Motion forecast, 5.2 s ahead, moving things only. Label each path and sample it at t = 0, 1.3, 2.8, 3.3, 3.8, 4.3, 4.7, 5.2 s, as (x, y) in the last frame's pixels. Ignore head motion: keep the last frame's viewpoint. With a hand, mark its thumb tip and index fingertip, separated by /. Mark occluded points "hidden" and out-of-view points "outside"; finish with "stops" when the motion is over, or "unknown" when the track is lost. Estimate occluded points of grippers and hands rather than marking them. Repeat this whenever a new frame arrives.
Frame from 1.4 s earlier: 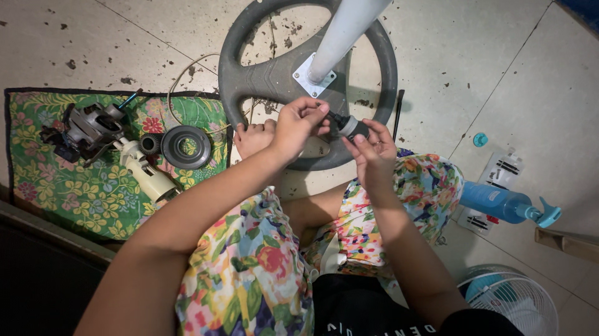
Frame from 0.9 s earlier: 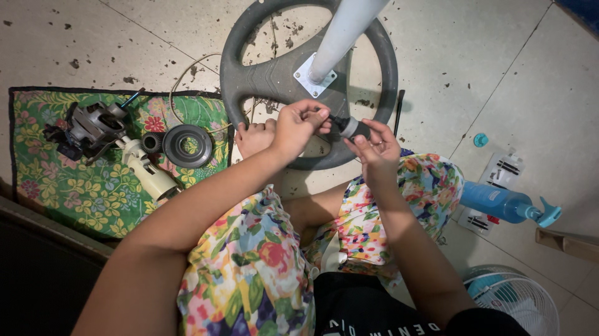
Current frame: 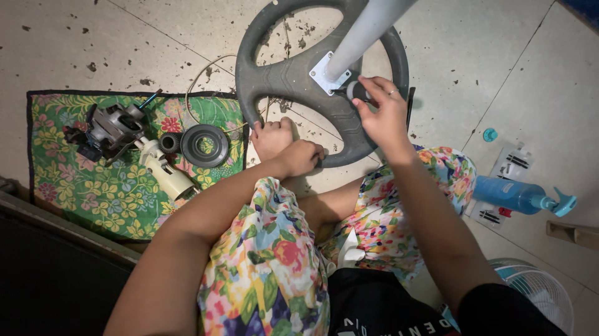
stubby black screwdriver with grey band: (357, 91) (346, 91) (371, 128) (372, 131) (374, 135) (373, 133) (374, 128) (379, 135)
left hand: (316, 159)/(321, 158) (316, 160)/(321, 159) (362, 109)/(363, 110) (361, 111)/(361, 112) (363, 118)/(360, 117) (358, 114)/(355, 113) (346, 106)/(348, 105) (363, 126)/(359, 125)
right hand: (355, 101)/(361, 77) (344, 102)/(343, 81) (364, 129)/(362, 120) (365, 129)/(364, 123) (363, 132)/(365, 126) (361, 130)/(365, 124) (360, 134)/(370, 115) (364, 146)/(376, 122)

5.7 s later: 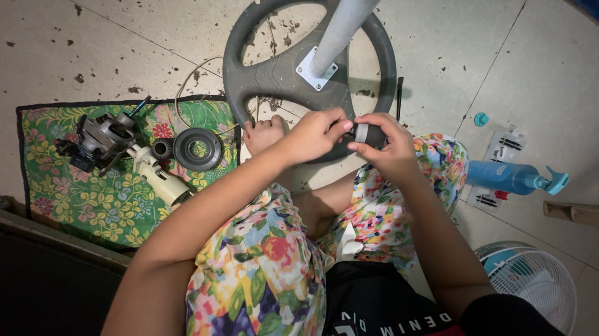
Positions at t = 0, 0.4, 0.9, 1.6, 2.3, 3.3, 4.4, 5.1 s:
stubby black screwdriver with grey band: (363, 133) (368, 129) (369, 130) (370, 128) (369, 126) (363, 122) (348, 86) (345, 83)
left hand: (350, 126)/(343, 130) (357, 115)/(353, 115) (351, 133)/(352, 123) (354, 113)/(342, 118) (352, 111)/(348, 110) (356, 133)/(356, 110) (295, 153)/(308, 139) (299, 157)/(308, 142)
right hand: (351, 146)/(360, 121) (355, 142)/(364, 117) (360, 141)/(363, 120) (360, 138)/(362, 120) (358, 135)/(360, 117) (364, 133)/(363, 114) (344, 96)/(348, 71) (326, 86)/(352, 73)

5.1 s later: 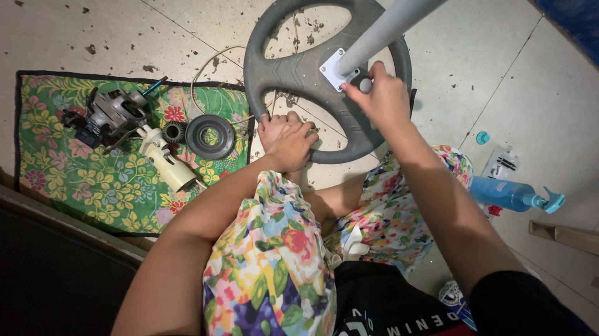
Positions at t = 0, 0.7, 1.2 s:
right hand: (344, 87)/(370, 78) (369, 101)/(348, 96) (357, 91)/(356, 72)

